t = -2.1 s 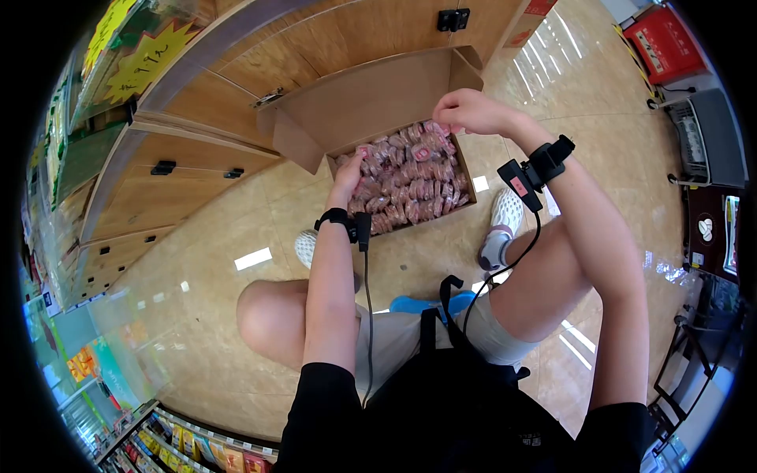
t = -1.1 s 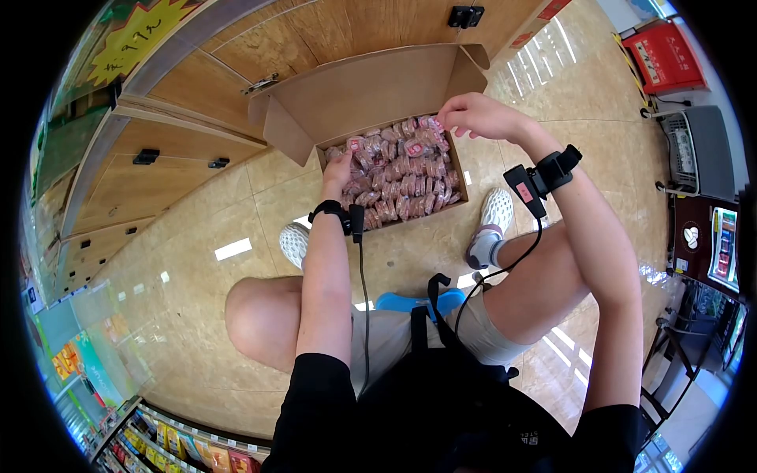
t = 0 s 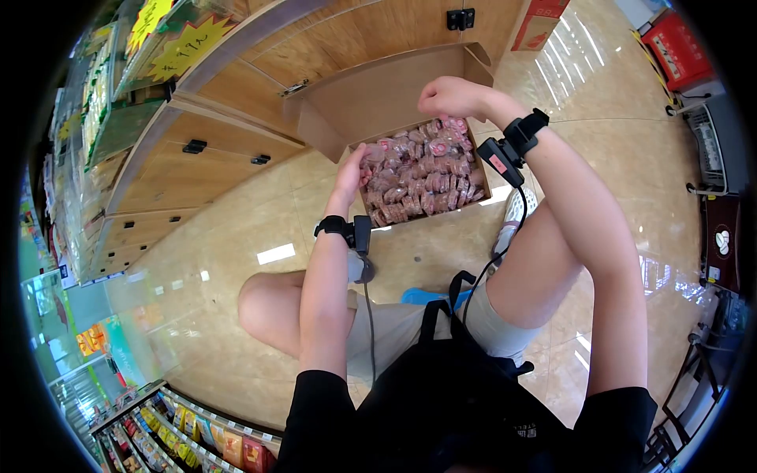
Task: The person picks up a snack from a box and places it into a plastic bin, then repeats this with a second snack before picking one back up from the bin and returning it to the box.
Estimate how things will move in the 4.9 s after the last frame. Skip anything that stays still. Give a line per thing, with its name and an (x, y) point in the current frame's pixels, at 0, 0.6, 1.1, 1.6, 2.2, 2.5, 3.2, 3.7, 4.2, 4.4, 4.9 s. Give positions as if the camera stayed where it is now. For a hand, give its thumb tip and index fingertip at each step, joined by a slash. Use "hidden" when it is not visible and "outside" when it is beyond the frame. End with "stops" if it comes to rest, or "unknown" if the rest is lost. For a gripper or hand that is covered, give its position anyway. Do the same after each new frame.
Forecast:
round snack in clear wrapper: (368, 155) (377, 116) (379, 125) (373, 107) (352, 82) (345, 83) outside hidden outside outside outside
left hand: (362, 145)/(373, 152) (360, 112)/(375, 117) (353, 112)/(373, 127) (337, 95)/(366, 109) (301, 71)/(347, 79) (289, 71)/(342, 74) (179, 81)/(220, 61) (188, 63)/(225, 41) (183, 66)/(218, 46) (183, 64)/(217, 45) (200, 48)/(233, 36)
right hand: (422, 108)/(430, 115) (417, 114)/(422, 117) (403, 103)/(398, 110) (388, 98)/(383, 103) (385, 94)/(366, 56) (371, 85)/(357, 70) outside unknown

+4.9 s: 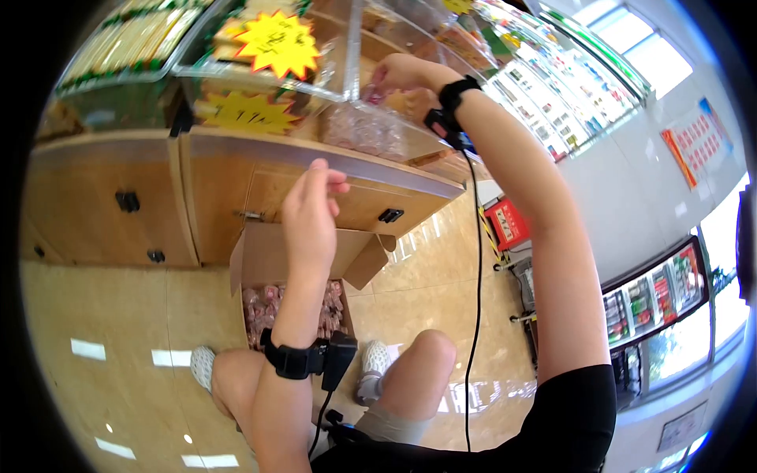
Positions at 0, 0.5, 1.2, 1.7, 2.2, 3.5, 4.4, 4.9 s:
left hand: (320, 162)/(344, 180) (323, 170)/(345, 187) (354, 188)/(363, 208) (366, 194)/(369, 213) (369, 209)/(368, 229) (368, 225)/(361, 241) (322, 254)/(315, 265) (294, 278)/(290, 289)
right hand: (379, 95)/(378, 89) (381, 103)/(374, 96) (379, 107)/(371, 101) (388, 90)/(382, 92) (411, 81)/(402, 79) (429, 232)/(422, 229) (385, 263)/(381, 266) (373, 269)/(369, 270)

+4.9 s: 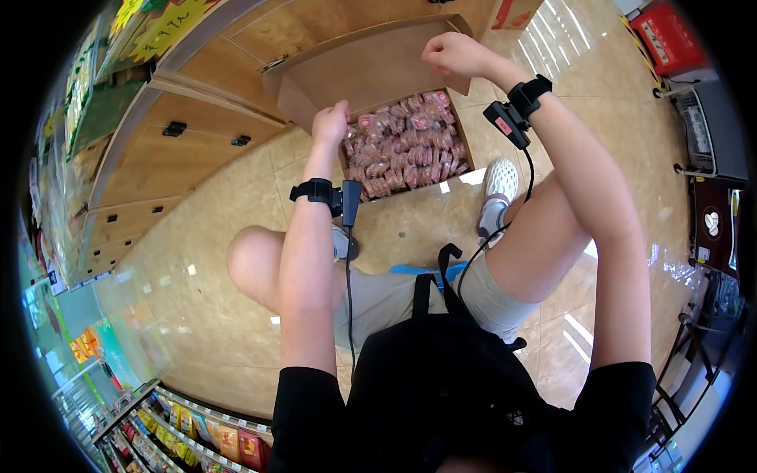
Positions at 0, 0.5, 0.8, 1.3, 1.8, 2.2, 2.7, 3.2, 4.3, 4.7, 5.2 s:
round wrapped snack with pink label: hidden hidden hidden hidden hidden (430, 102) (434, 94) (426, 72) (375, 43) (347, 36) (353, 50)
left hand: (345, 100)/(349, 112) (363, 134)/(366, 145) (368, 138)/(372, 147) (379, 137)/(386, 142) (379, 132)/(387, 136) (376, 130)/(384, 133) (379, 123)/(387, 126) (370, 111)/(379, 117) (374, 67)/(369, 53) (341, 39)/(347, 43) (347, 48)/(355, 57)
right hand: (427, 58)/(429, 63) (437, 68)/(438, 73) (435, 77)/(438, 82) (437, 98)/(437, 92) (431, 115)/(422, 100) (429, 114)/(435, 104) (434, 103)/(435, 91) (425, 82)/(428, 65) (371, 39)/(382, 44) (368, 29)/(366, 45) (359, 39)/(354, 34)

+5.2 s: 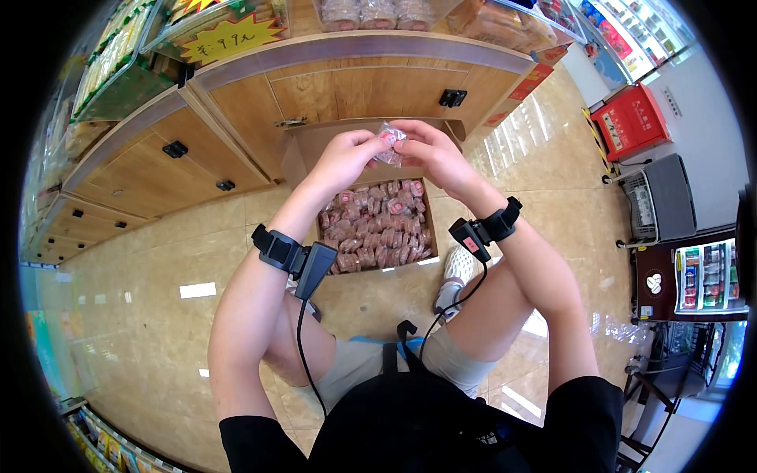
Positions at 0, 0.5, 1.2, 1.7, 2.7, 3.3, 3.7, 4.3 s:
round wrapped snack with pink label: (389, 144) (392, 142) (381, 138) (376, 96) outside outside outside outside
left hand: (387, 142)/(387, 149) (389, 142)/(386, 141) (383, 141)/(376, 141) (369, 118)/(358, 110) (345, 131)/(341, 128) (366, 129)/(363, 132) (365, 133)/(363, 137) (367, 127)/(366, 131)
right hand: (401, 138)/(391, 128) (403, 139)/(395, 130) (387, 139)/(381, 130) (385, 89)/(381, 81) outside outside outside outside

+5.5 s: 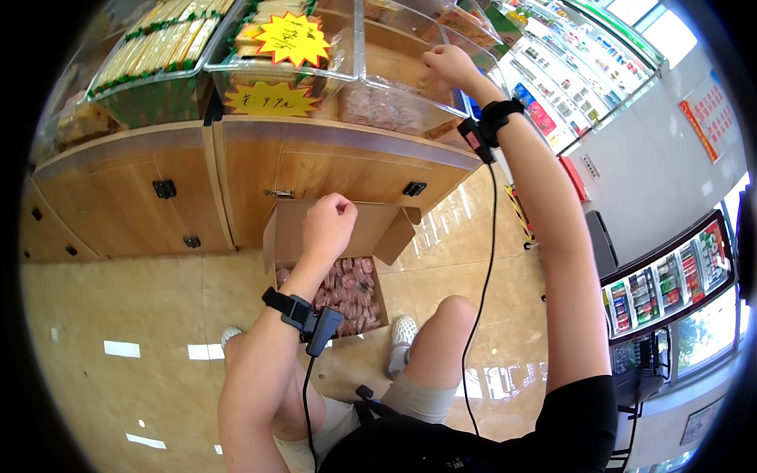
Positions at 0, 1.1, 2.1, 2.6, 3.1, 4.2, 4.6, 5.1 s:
left hand: (351, 205)/(347, 208) (332, 201)/(326, 205) (314, 207)/(307, 210) (317, 223)/(308, 225) (304, 249)/(298, 253) (309, 280)/(301, 289) (298, 282)/(294, 288) (297, 286)/(291, 291)
right hand: (424, 56)/(431, 65) (458, 137)/(461, 152) (403, 216)/(402, 225) (386, 231)/(386, 238) (375, 250)/(376, 254) (368, 256)/(366, 261) stops

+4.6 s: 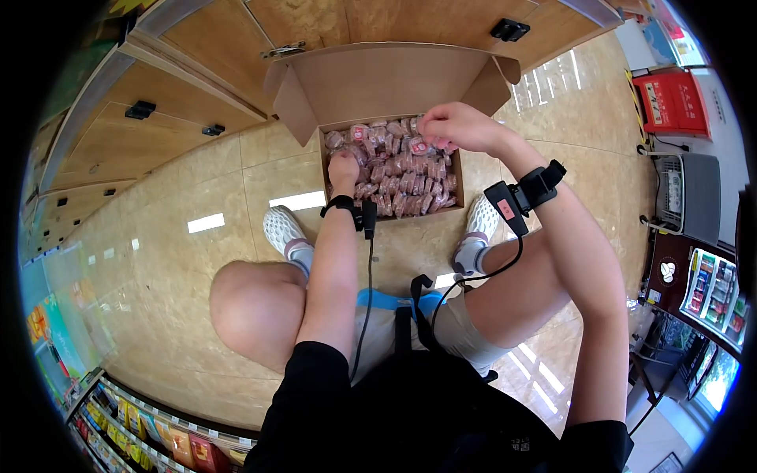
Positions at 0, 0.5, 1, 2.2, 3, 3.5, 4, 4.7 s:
round snack in clear wrapper: (354, 155) (354, 154) (353, 138) (408, 92) (400, 73) (416, 61) outside hidden
left hand: (350, 149)/(346, 155) (351, 152)/(345, 158) (348, 141)/(348, 142) (389, 100)/(384, 88) (375, 73)/(378, 82) (373, 37)/(402, 66) (313, 5)/(368, 41) (362, 21)/(385, 51)
right hand: (424, 131)/(423, 136) (430, 132)/(429, 136) (430, 128)/(431, 132) (459, 109)/(445, 101) (449, 90)/(430, 75) (466, 84)/(454, 43) outside unknown

